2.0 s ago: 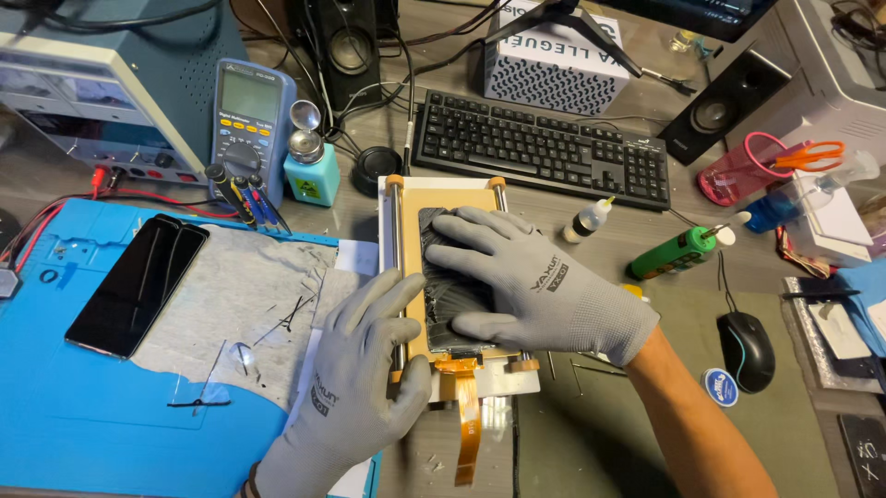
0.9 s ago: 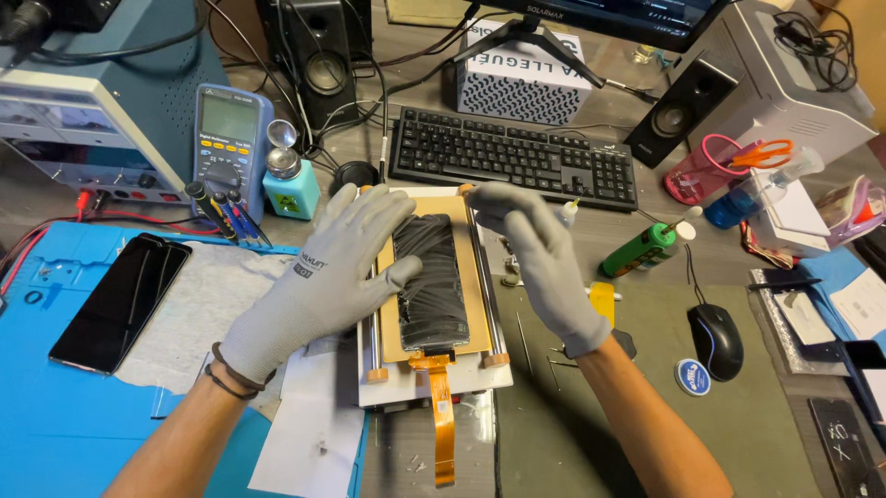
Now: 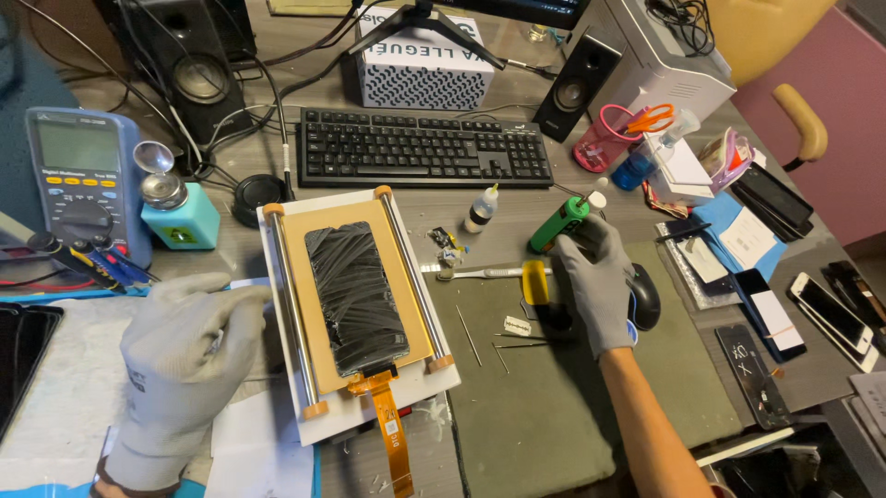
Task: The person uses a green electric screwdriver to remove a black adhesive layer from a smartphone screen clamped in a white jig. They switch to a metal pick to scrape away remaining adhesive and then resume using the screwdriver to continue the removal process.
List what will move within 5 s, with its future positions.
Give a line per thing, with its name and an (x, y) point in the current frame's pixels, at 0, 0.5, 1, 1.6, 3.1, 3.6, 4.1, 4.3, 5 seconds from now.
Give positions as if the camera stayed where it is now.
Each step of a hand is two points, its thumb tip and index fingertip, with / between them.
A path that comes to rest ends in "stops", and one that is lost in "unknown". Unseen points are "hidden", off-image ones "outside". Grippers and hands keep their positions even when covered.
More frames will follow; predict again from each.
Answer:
green electric screwdriver: (559, 224) (572, 219) (505, 344) (481, 343) (564, 361) (490, 366) (433, 370) (407, 357) (409, 339)
left hand: (234, 291)/(268, 302) (269, 317)/(280, 298) (270, 303)/(288, 290) (304, 321)/(268, 348) (136, 351)/(150, 355) (183, 344)/(200, 318) (282, 333)/(271, 314) (289, 340)/(281, 319) (287, 335)/(279, 322)
right hand: (564, 239)/(582, 214) (562, 219)/(588, 204) (508, 359)/(475, 310) (467, 363)/(458, 312) (556, 370)/(544, 329) (479, 383)/(466, 319) (430, 376)/(415, 317) (400, 367)/(392, 299) (400, 352)/(393, 283)

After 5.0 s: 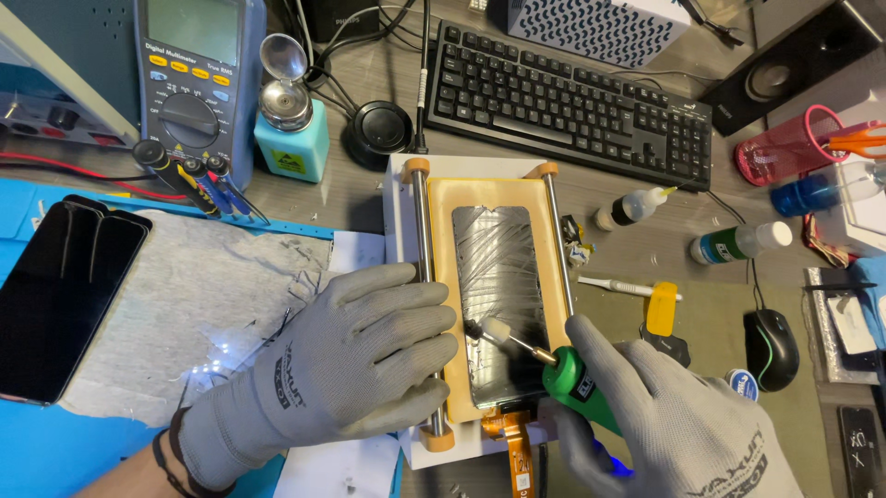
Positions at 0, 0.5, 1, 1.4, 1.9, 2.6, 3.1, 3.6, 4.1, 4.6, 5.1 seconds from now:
green electric screwdriver: (584, 391) (561, 404) (564, 406) (573, 396) (574, 394) (591, 398) (639, 432) (632, 426) (639, 448) (628, 487) (636, 479)
left hand: (456, 365)/(453, 349) (455, 362)/(452, 352) (458, 362)/(459, 347) (453, 360)/(456, 347) (455, 360)/(457, 348) (454, 357)/(462, 348) (455, 363)/(466, 352) (454, 367)/(465, 350) (438, 396)/(436, 224) (433, 342)/(467, 168) (449, 342)/(463, 182)
right hand: (561, 398)/(580, 317) (556, 425)/(557, 328) (557, 415)/(559, 326) (566, 412)/(569, 322) (563, 410)/(569, 321) (585, 410)/(590, 327) (608, 445)/(614, 364) (610, 439)/(607, 365) (626, 456)/(630, 389) (631, 493)/(627, 425) (650, 478)/(647, 417)

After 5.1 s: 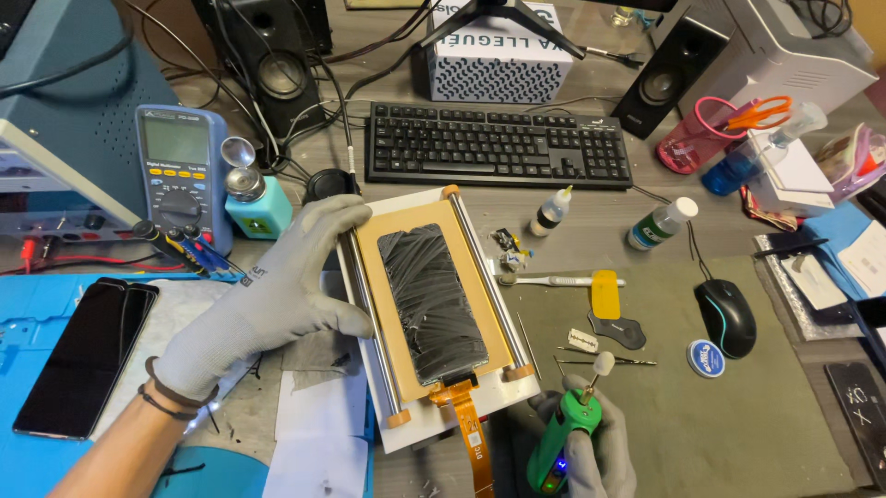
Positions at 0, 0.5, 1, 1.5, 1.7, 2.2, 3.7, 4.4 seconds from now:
green electric screwdriver: (565, 437) (561, 426) (574, 412) (541, 426) (501, 399) (483, 391) (488, 385) (470, 383)
left hand: (370, 333)/(366, 212) (371, 330)/(361, 220) (375, 287)/(345, 207) (377, 378)/(379, 335) (379, 369)/(379, 337) (387, 380)/(389, 334) (385, 377)/(388, 334) (387, 203)/(440, 213)
right hand: (572, 432)/(572, 383) (565, 428)/(559, 372) (575, 413)/(570, 356) (532, 438)/(523, 356) (498, 400)/(485, 332) (477, 397)/(470, 323) (495, 401)/(474, 318) (480, 394)/(456, 320)

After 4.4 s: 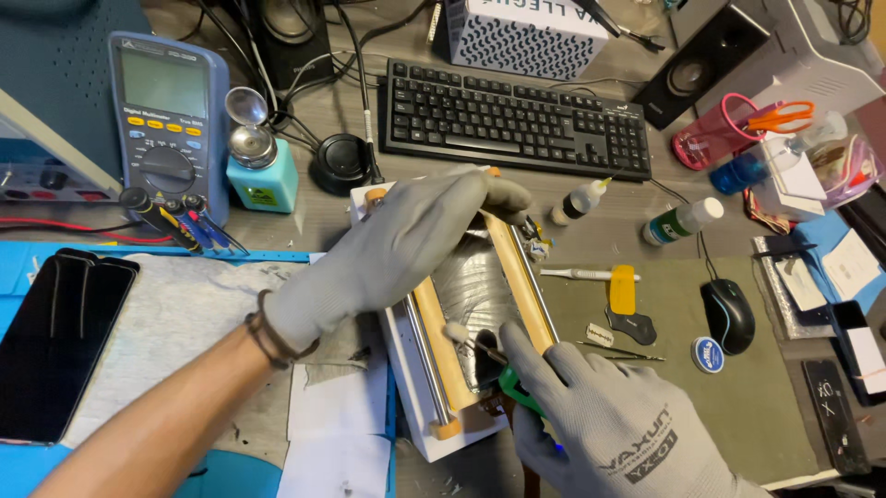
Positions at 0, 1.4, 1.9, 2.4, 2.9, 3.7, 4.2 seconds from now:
green electric screwdriver: (525, 394) (550, 385) (551, 382) (547, 387) (535, 384) (541, 385) (549, 385)
left hand: (473, 200)/(526, 214) (475, 114)/(587, 198) (457, 92)/(576, 176) (469, 95)/(576, 183) stops
right hand: (531, 405)/(511, 327) (547, 400)/(536, 314) (548, 397)/(540, 312) (543, 403)/(532, 316) (539, 405)/(517, 318) (544, 402)/(525, 314) (547, 400)/(532, 311)

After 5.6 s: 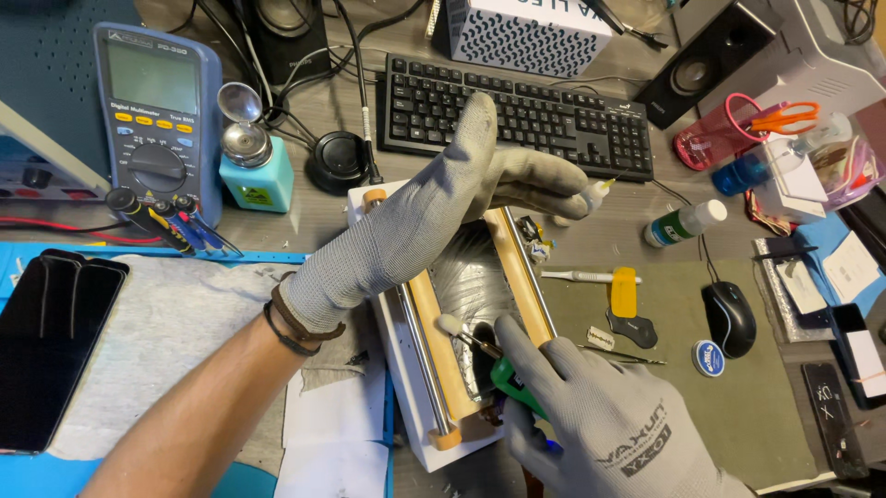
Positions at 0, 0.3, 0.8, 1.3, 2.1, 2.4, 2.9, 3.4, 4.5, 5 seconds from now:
green electric screwdriver: (519, 387) (551, 390) (536, 383) (519, 383) (543, 390) (516, 388) (545, 390) (588, 289) (557, 245) (562, 242)
left hand: (483, 102)/(592, 191) (478, 104)/(588, 191) (477, 101)/(588, 193) (473, 99)/(581, 190) (468, 100)/(577, 192) (478, 103)/(585, 193) (473, 96)/(576, 186) (447, 83)/(542, 136) (453, 89)/(527, 145) (446, 144)/(497, 130)
right hand: (524, 414)/(506, 320) (548, 409)/(540, 322) (538, 393)/(522, 312) (525, 401)/(507, 315) (542, 404)/(531, 317) (519, 406)/(504, 318) (546, 407)/(535, 314) (576, 301)/(560, 246) (543, 250)/(535, 209) (558, 248)/(544, 208)

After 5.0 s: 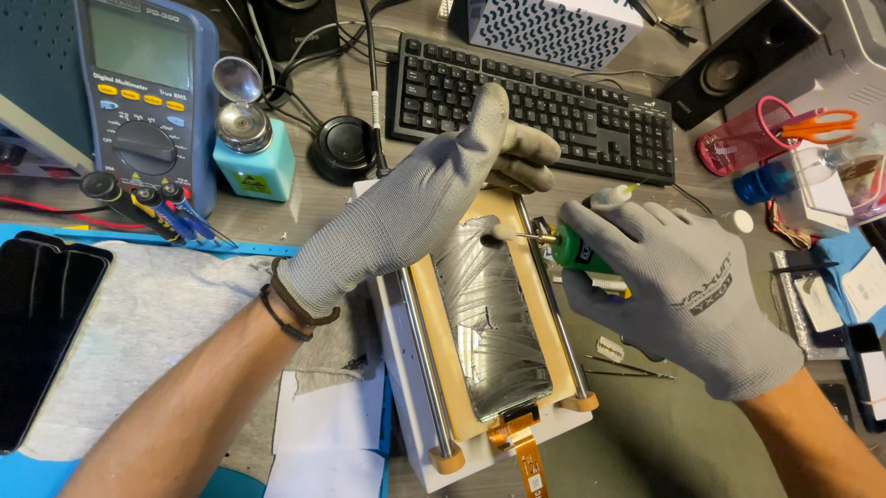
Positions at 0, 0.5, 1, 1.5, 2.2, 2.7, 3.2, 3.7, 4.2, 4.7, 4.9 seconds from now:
green electric screwdriver: (586, 253) (585, 242) (576, 242) (579, 243) (600, 252) (643, 292) (677, 428) (798, 420) (647, 405) outside outside
left hand: (465, 139)/(521, 125) (487, 135)/(502, 117) (510, 102)/(564, 171) (498, 117)/(557, 164) (503, 99)/(563, 178) (516, 109)/(566, 178) (676, 289)/(659, 248) (782, 461)/(858, 388) (674, 432)/(704, 321) outside/(559, 436) outside/(542, 455)
right hand: (579, 259)/(568, 214) (581, 250)/(567, 204) (570, 243)/(560, 204) (573, 257)/(564, 204) (589, 262)/(582, 209) (625, 296)/(633, 240) (691, 430)/(668, 374) (877, 463)/(815, 351) (607, 401)/(610, 403) (617, 395)/(622, 397) (614, 397)/(623, 412)

